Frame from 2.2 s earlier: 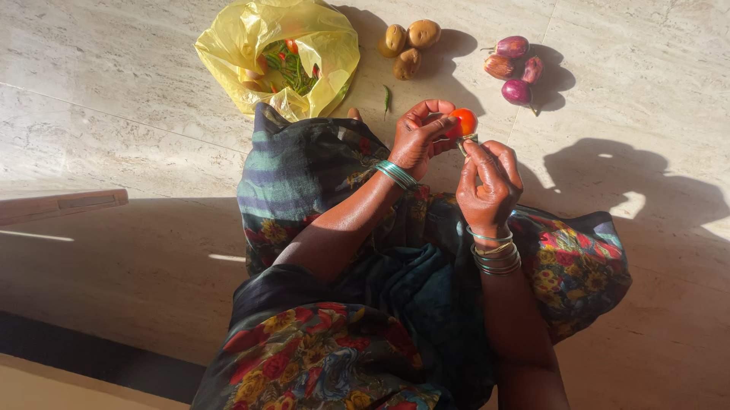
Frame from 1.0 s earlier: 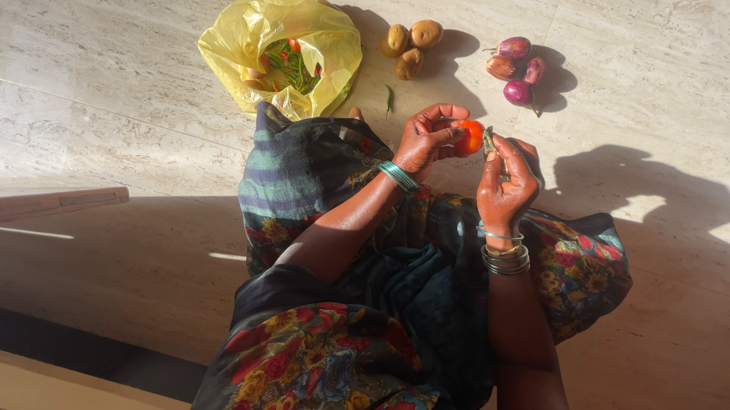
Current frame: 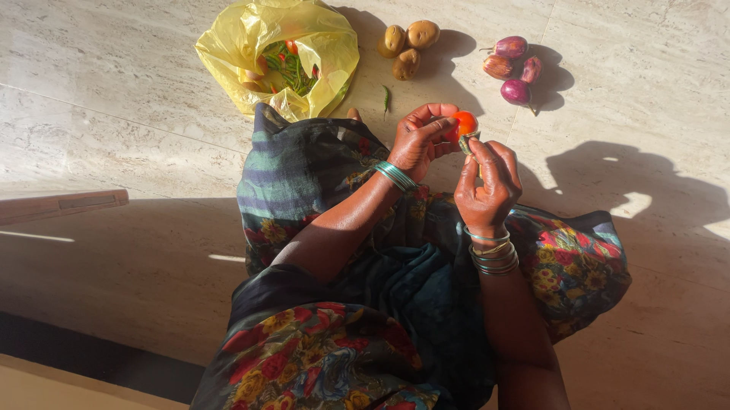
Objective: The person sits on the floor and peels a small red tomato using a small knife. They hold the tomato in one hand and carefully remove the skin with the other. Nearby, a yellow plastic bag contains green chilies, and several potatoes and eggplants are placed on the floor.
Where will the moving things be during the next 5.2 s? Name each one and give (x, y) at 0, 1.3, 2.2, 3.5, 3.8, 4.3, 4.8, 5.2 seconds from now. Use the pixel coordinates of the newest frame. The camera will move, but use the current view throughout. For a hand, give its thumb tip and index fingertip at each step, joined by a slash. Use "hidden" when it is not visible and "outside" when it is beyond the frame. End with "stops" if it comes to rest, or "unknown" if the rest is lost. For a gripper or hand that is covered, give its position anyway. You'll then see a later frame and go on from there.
small red tomato: (462, 125) (463, 128) (463, 133) (466, 144) (465, 143) (461, 132) (461, 130) (467, 142)
small knife: (468, 143) (466, 143) (472, 146) (488, 143) (486, 142) (475, 143) (474, 144) (488, 141)
left hand: (450, 118)/(454, 109) (454, 121)/(456, 114) (456, 126)/(457, 117) (462, 141)/(465, 119) (463, 138)/(461, 106) (451, 126)/(449, 98) (451, 125)/(450, 106) (461, 137)/(459, 126)
right hand: (472, 156)/(474, 139) (472, 156)/(472, 138) (478, 156)/(479, 138) (493, 151)/(494, 135) (489, 150)/(491, 135) (481, 153)/(482, 137) (478, 154)/(481, 139) (490, 152)/(494, 134)

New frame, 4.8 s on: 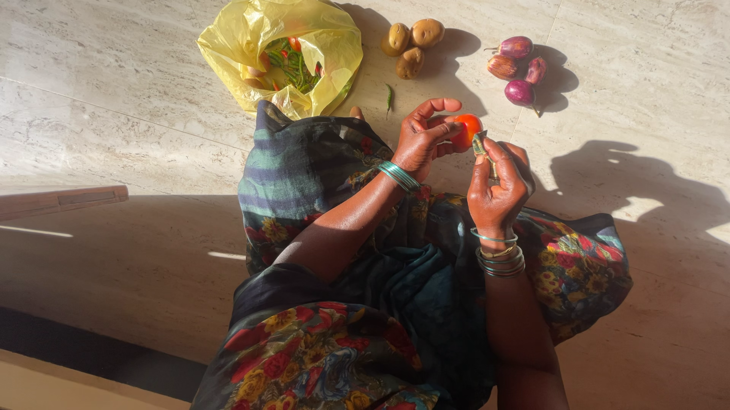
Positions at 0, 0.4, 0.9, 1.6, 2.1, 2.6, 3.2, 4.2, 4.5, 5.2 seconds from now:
small red tomato: (465, 130) (471, 142) (468, 131) (467, 132) (473, 148) (468, 136) (473, 146) (473, 147) (472, 142) (461, 123)
small knife: (479, 145) (493, 142) (480, 143) (486, 144) (496, 141) (483, 141) (494, 141) (492, 142) (489, 141) (467, 149)
left hand: (456, 125)/(455, 106) (465, 137)/(464, 126) (458, 125)/(457, 116) (452, 120)/(458, 114) (464, 139)/(468, 130) (461, 129)/(461, 119) (467, 139)/(469, 127) (469, 141)/(471, 127) (466, 137)/(469, 124) (449, 115)/(452, 104)
right hand: (482, 155)/(486, 139) (495, 152)/(499, 135) (482, 156)/(487, 138) (488, 156)/(492, 139) (501, 154)/(501, 134) (487, 156)/(490, 136) (497, 154)/(499, 134) (497, 154)/(497, 135) (495, 156)/(495, 135) (476, 157)/(472, 142)

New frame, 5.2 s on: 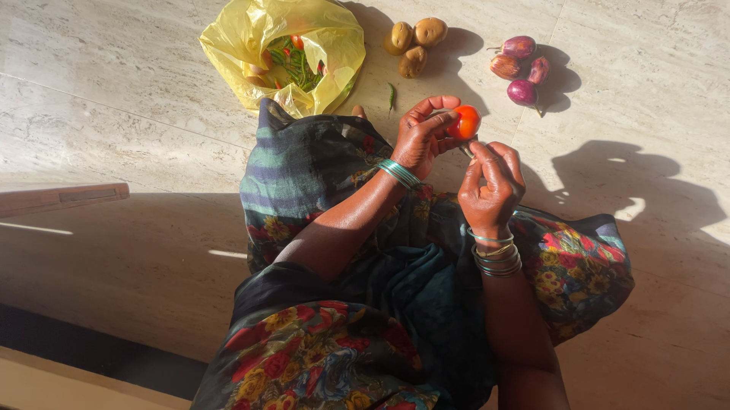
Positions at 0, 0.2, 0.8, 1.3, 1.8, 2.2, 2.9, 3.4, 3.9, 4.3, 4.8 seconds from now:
small red tomato: (463, 122) (468, 128) (477, 150) (468, 133) (467, 134) (470, 139) (469, 138) (470, 134) (471, 135) (473, 136) (470, 125)
small knife: (469, 148) (483, 148) (497, 141) (476, 143) (481, 141) (487, 140) (484, 141) (494, 146) (483, 146) (496, 144) (470, 145)
left hand: (451, 114)/(454, 103) (455, 117)/(460, 105) (470, 146)/(475, 127) (460, 125)/(461, 114) (459, 125)/(459, 112) (464, 134)/(465, 117) (462, 133)/(464, 115) (461, 128)/(465, 109) (462, 130)/(463, 112) (463, 130)/(467, 111) (461, 123)/(458, 105)
right hand: (477, 157)/(474, 142) (491, 157)/(493, 139) (502, 152)/(502, 133) (482, 158)/(484, 138) (488, 154)/(489, 136) (493, 153)/(495, 133) (489, 155)/(492, 135) (491, 155)/(501, 142) (484, 155)/(488, 145) (495, 150)/(501, 138) (468, 157)/(470, 145)

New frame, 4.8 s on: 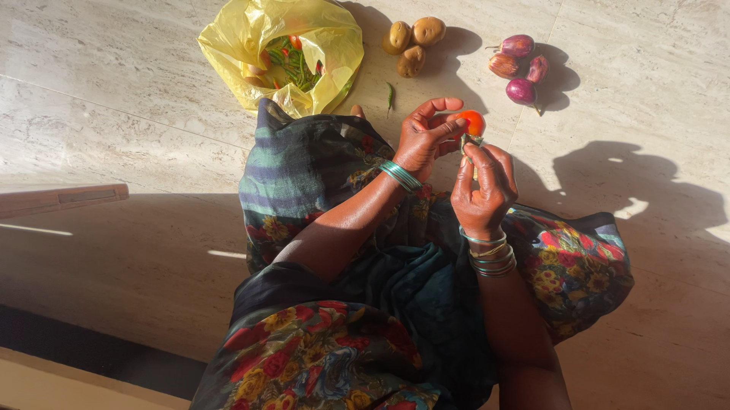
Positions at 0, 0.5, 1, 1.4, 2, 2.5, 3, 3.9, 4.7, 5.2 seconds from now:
small red tomato: (469, 124) (466, 121) (473, 141) (471, 134) (464, 121) (462, 119) (469, 134) (468, 130) (467, 126) (476, 147)
small knife: (469, 145) (464, 144) (494, 139) (487, 139) (461, 142) (474, 145) (489, 143) (482, 141) (483, 146) (498, 140)
left hand: (460, 123)/(457, 105) (455, 119)/(454, 101) (466, 140)/(470, 111) (466, 130)/(465, 107) (454, 115)/(453, 102) (451, 113)/(452, 97) (460, 129)/(463, 107) (461, 123)/(458, 106) (455, 118)/(458, 102) (468, 141)/(475, 118)
right hand: (467, 156)/(469, 144) (465, 157)/(464, 145) (497, 148)/(500, 135) (491, 150)/(492, 136) (462, 156)/(458, 143) (479, 155)/(480, 142) (492, 152)/(496, 139) (483, 153)/(488, 139) (484, 155)/(488, 144) (500, 154)/(503, 136)

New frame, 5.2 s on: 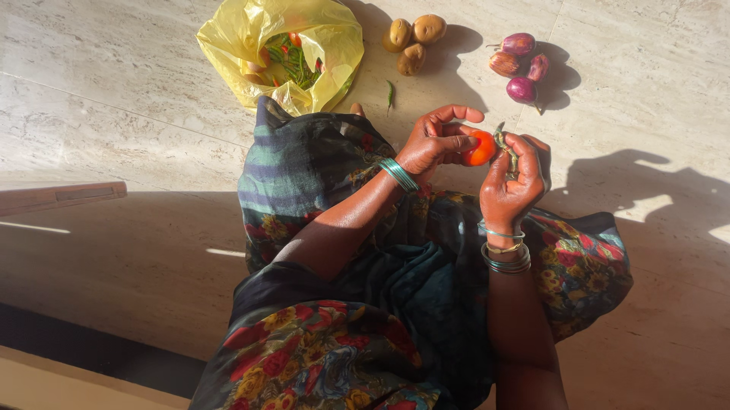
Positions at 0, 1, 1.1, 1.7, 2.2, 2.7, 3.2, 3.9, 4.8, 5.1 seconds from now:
small red tomato: (479, 147) (469, 122) (467, 121) (472, 133) (477, 148) (471, 130) (467, 122) (475, 137) stops
small knife: (502, 140) (465, 144) (467, 145) (495, 144) (501, 141) (482, 143) (473, 148) (497, 144) (494, 141) (492, 141)
left hand: (471, 141)/(478, 117) (459, 116)/(457, 102) (457, 114)/(457, 99) (461, 124)/(467, 104) (470, 142)/(476, 119) (466, 124)/(464, 106) (457, 114)/(458, 98) (468, 129)/(472, 108) (470, 134)/(470, 113) (470, 132)/(468, 113)
right hand: (504, 154)/(506, 136) (470, 158)/(468, 144) (473, 158)/(471, 144) (495, 154)/(498, 140) (504, 152)/(506, 136) (485, 156)/(488, 141) (479, 157)/(478, 143) (499, 155)/(503, 141) (498, 153)/(502, 137) (493, 153)/(497, 138)

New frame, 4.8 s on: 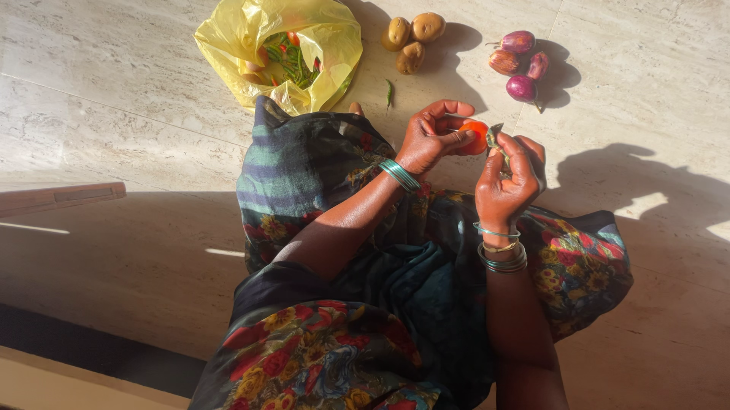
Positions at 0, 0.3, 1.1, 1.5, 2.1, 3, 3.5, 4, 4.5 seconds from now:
small red tomato: (473, 137) (472, 135) (473, 141) (468, 129) (472, 134) (476, 138) (474, 139) (470, 132) (462, 120)
small knife: (494, 139) (491, 139) (495, 139) (478, 139) (492, 137) (495, 139) (497, 135) (485, 135) (472, 136)
left hand: (470, 133)/(469, 111) (469, 131)/(467, 111) (470, 138)/(470, 113) (464, 125)/(460, 106) (470, 131)/(465, 108) (469, 134)/(471, 111) (471, 134)/(469, 113) (465, 125)/(461, 109) (455, 112)/(452, 103)
right hand: (497, 151)/(501, 136) (492, 152)/(497, 136) (497, 150)/(500, 132) (484, 152)/(485, 135) (494, 151)/(498, 133) (498, 148)/(499, 133) (499, 148)/(502, 130) (489, 151)/(490, 132) (477, 153)/(476, 134)

